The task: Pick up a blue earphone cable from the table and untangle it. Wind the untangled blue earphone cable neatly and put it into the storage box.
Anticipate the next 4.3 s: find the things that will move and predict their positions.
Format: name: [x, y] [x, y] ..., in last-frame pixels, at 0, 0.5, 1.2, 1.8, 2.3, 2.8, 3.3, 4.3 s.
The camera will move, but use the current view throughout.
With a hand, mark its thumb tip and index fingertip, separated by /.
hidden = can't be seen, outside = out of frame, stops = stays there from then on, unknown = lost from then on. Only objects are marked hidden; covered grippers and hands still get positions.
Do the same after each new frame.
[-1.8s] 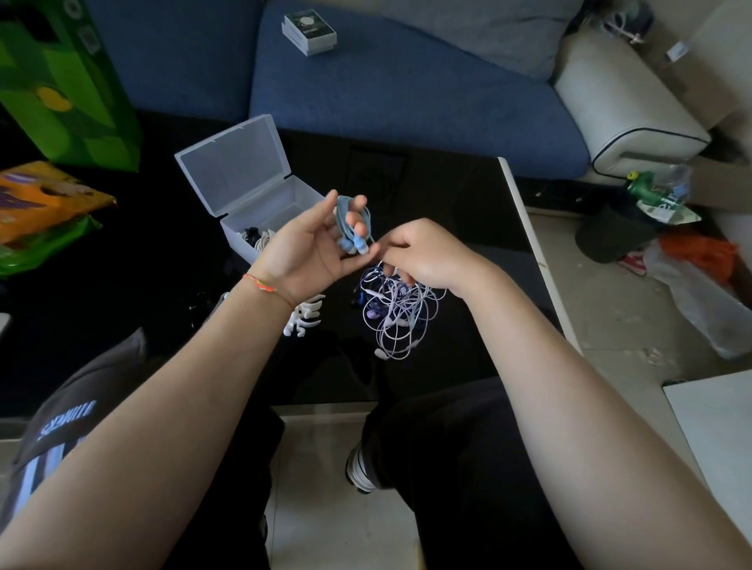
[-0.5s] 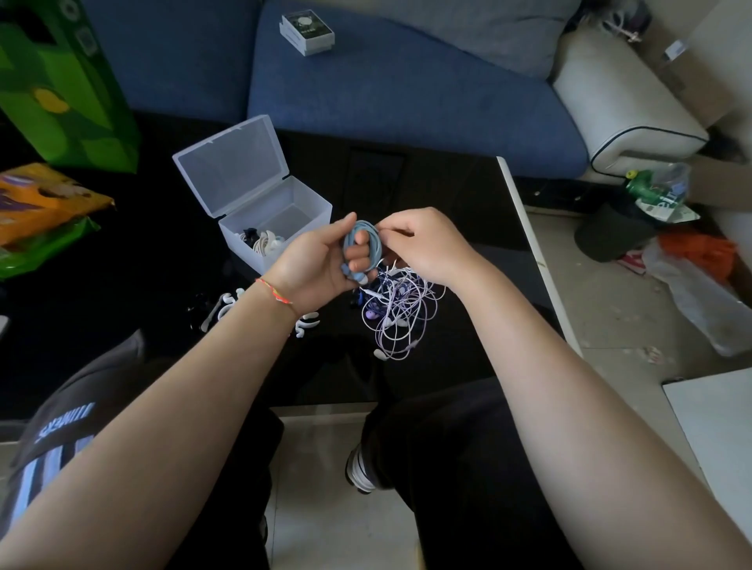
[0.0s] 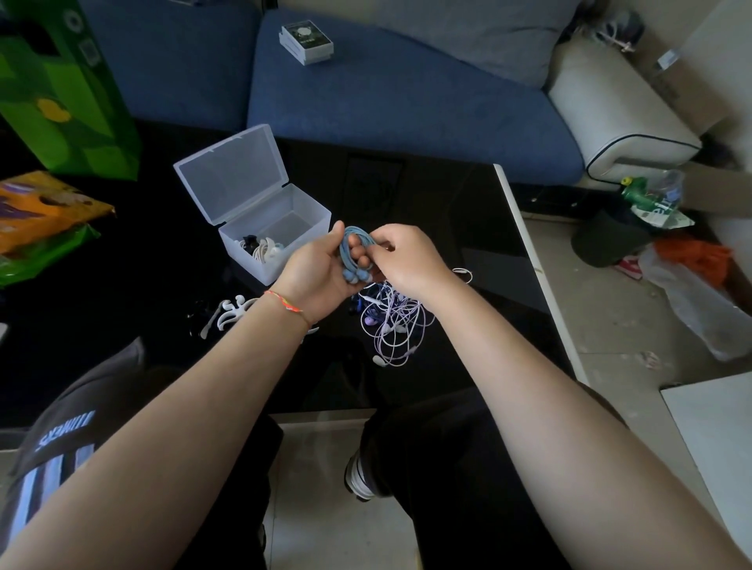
light blue earphone cable: [356, 254] [345, 259] [347, 254] [364, 254] [364, 249] [358, 251] [340, 277] [368, 239]
left hand: [341, 226]/[352, 245] [343, 230]/[343, 253] [339, 223]/[352, 251] [353, 239]/[365, 254] [357, 246]/[362, 252] [356, 257]/[363, 259] [308, 265]/[320, 280] [336, 261]/[341, 233]
right hand: [370, 243]/[360, 250] [360, 251]/[355, 257] [360, 247]/[356, 251] [378, 237]/[369, 238] [376, 230]/[364, 228] [372, 232]/[360, 232] [354, 254]/[346, 262] [374, 226]/[361, 228]

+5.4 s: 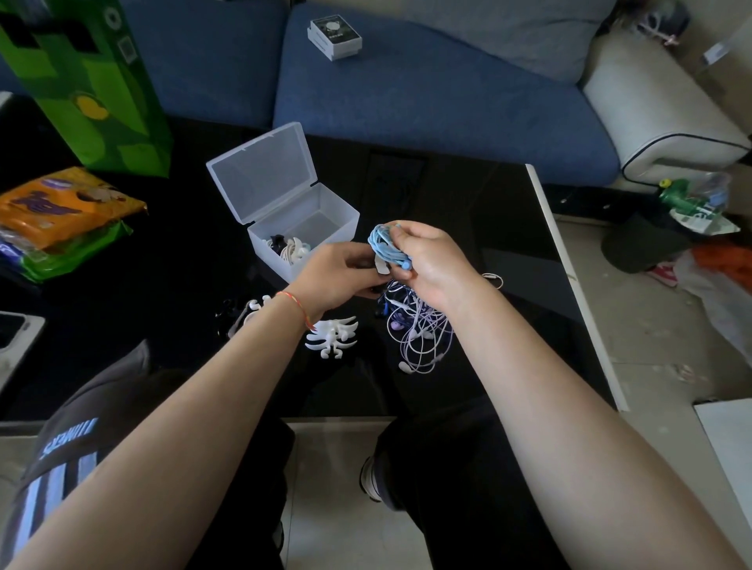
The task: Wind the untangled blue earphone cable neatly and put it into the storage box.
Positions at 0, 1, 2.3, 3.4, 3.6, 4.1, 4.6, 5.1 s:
light blue earphone cable: [388, 247] [386, 255] [378, 259] [380, 275] [380, 267] [391, 259] [398, 283] [387, 261]
white cable clip: [381, 264] hidden [374, 252] [379, 275] [376, 267] [385, 253] [387, 278] [379, 260]
left hand: [390, 274]/[395, 260] [381, 267]/[394, 271] [380, 270]/[382, 274] [372, 284]/[382, 279] [372, 277]/[391, 266] [380, 272]/[393, 256] [390, 284]/[394, 288] [383, 263]/[395, 261]
right hand: [392, 234]/[377, 237] [392, 234]/[377, 238] [382, 241]/[372, 244] [380, 251]/[370, 257] [381, 243]/[375, 245] [398, 237]/[383, 234] [394, 258]/[370, 259] [396, 239]/[379, 234]

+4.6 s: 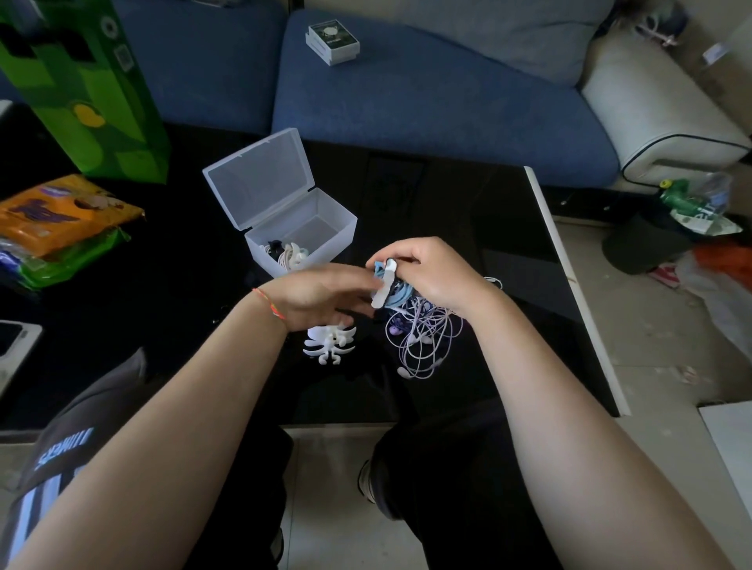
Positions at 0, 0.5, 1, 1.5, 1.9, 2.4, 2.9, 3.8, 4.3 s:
light blue earphone cable: [395, 288] [384, 266] [381, 270] [364, 293] [360, 287] [362, 280] stops
white cable clip: [384, 283] [376, 265] [370, 259] [373, 288] [355, 277] [358, 276] [360, 270] stops
left hand: [386, 290]/[391, 294] [380, 268]/[392, 266] [370, 263]/[366, 254] [367, 290]/[373, 274] [361, 254]/[368, 256] [360, 262]/[379, 263] [361, 247]/[372, 255] [366, 252]/[368, 252] [366, 252]/[373, 255]
right hand: [391, 263]/[367, 264] [393, 244]/[375, 239] [392, 254]/[379, 252] [378, 285]/[373, 273] [373, 266]/[369, 262] [379, 262]/[374, 248] [383, 253]/[371, 242] [381, 265]/[381, 255] [379, 258]/[382, 261]

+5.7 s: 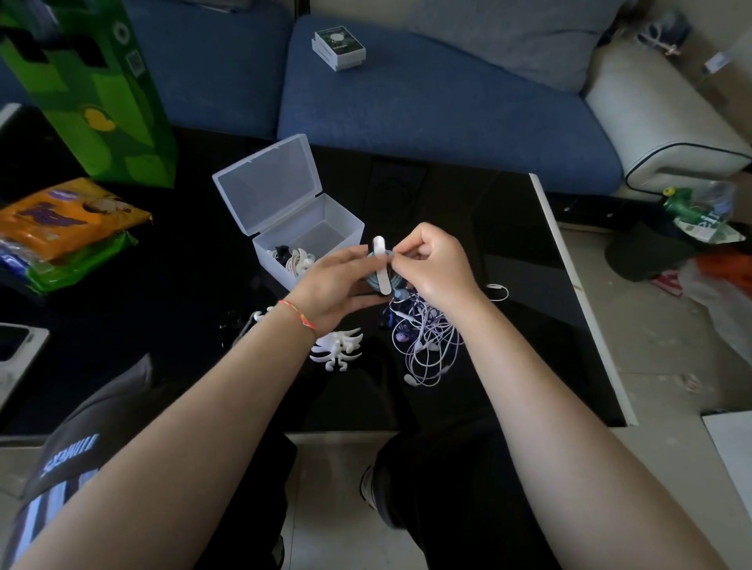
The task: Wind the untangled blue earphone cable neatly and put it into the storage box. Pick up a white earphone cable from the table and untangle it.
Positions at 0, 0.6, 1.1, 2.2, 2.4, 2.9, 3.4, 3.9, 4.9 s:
light blue earphone cable: [385, 274] [363, 282] [340, 207] [329, 246] [342, 245] stops
white cable clip: [382, 266] [374, 277] [339, 205] [331, 236] [343, 245] stops
clear plastic storage box with hinged lid: [288, 213] [288, 213] [302, 215] [323, 211] [325, 213] [331, 218] stops
tangled white earphone cable: [425, 336] [425, 336] [425, 336] [425, 336] [425, 336] [427, 324] [425, 324] [410, 320] [458, 316]
left hand: [383, 263]/[388, 259] [368, 280]/[363, 251] [283, 259]/[270, 246] [312, 261]/[295, 244] [318, 261]/[301, 236] [376, 289]/[380, 297] [409, 299]/[421, 277] [376, 290]/[395, 286] [405, 259]/[414, 277]
right hand: [391, 257]/[397, 256] [381, 268]/[376, 264] [361, 202]/[362, 208] [348, 235]/[334, 223] [402, 226]/[383, 219] [409, 324]/[439, 326] [421, 279]/[426, 301] [417, 294]/[410, 276] [465, 259]/[451, 263]

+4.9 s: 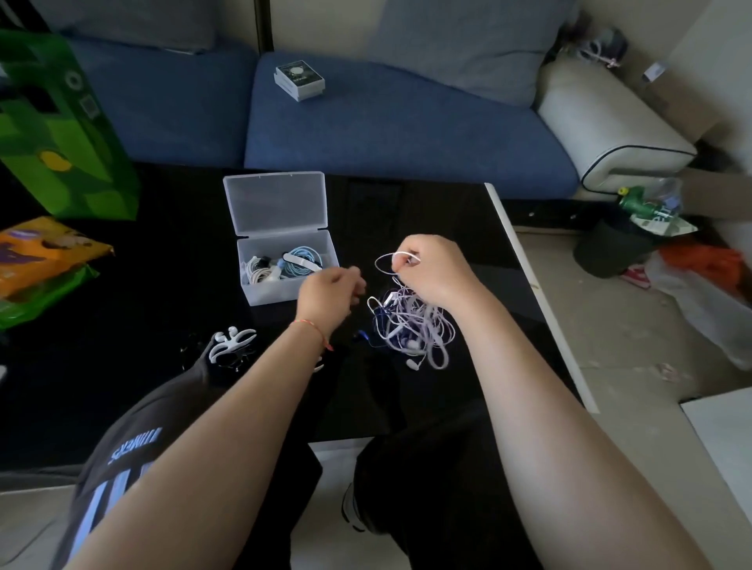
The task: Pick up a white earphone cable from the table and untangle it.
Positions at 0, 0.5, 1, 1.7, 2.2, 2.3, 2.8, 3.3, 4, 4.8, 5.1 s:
tangled white earphone cable: [410, 320] [407, 319] [408, 310] [405, 331] [404, 325] [404, 321] [395, 328] [397, 318] [400, 331] [396, 320] [398, 314]
left hand: [354, 269]/[364, 286] [360, 271]/[368, 286] [340, 286]/[326, 306] [359, 293]/[370, 252] [303, 275]/[314, 274] [313, 288]/[309, 274] [358, 292]/[360, 298] [352, 297]/[356, 299] [335, 271]/[348, 276] [297, 261]/[305, 275] [271, 262]/[285, 270]
right hand: [408, 264]/[394, 270] [412, 283]/[401, 287] [439, 235]/[427, 257] [369, 286]/[382, 314] [388, 301]/[408, 313] [379, 288]/[390, 297] [381, 299]/[368, 292] [407, 264]/[393, 257] [394, 294]/[377, 296] [407, 289]/[414, 298] [420, 236]/[409, 245]

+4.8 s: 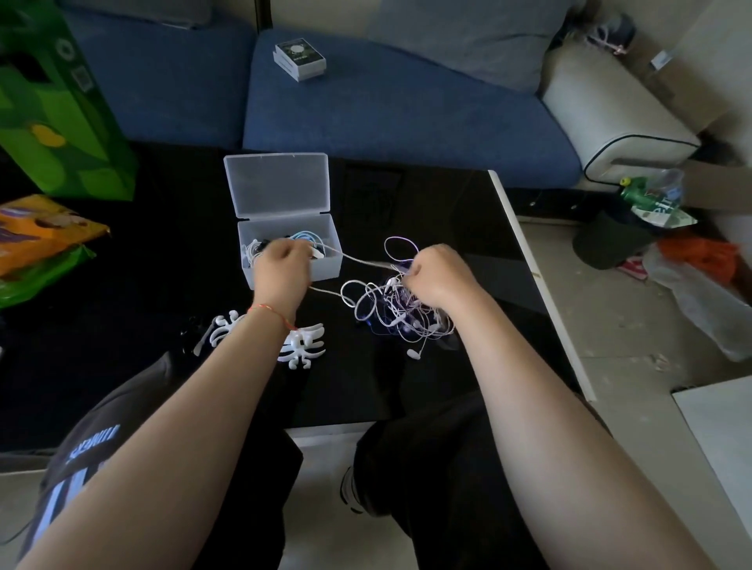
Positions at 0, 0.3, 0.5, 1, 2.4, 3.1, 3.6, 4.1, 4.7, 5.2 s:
tangled white earphone cable: [399, 306] [402, 300] [403, 306] [401, 302] [408, 306] [410, 304] [407, 313] [415, 303] [412, 307] [419, 313]
left hand: [300, 244]/[308, 259] [273, 245]/[287, 254] [297, 242]/[295, 254] [346, 261]/[354, 267] [383, 262]/[386, 267] [378, 263]/[381, 272] [390, 268]/[387, 277] [376, 257]/[384, 270] [374, 281]/[386, 280] [401, 293]/[403, 309]
right hand: [410, 275]/[418, 285] [427, 220]/[415, 230] [417, 239]/[404, 250] [432, 208]/[419, 216] [422, 248]/[402, 223] [449, 241]/[444, 240] [403, 271]/[393, 281] [430, 218]/[420, 237] [425, 249]/[430, 265] [409, 274]/[411, 269]

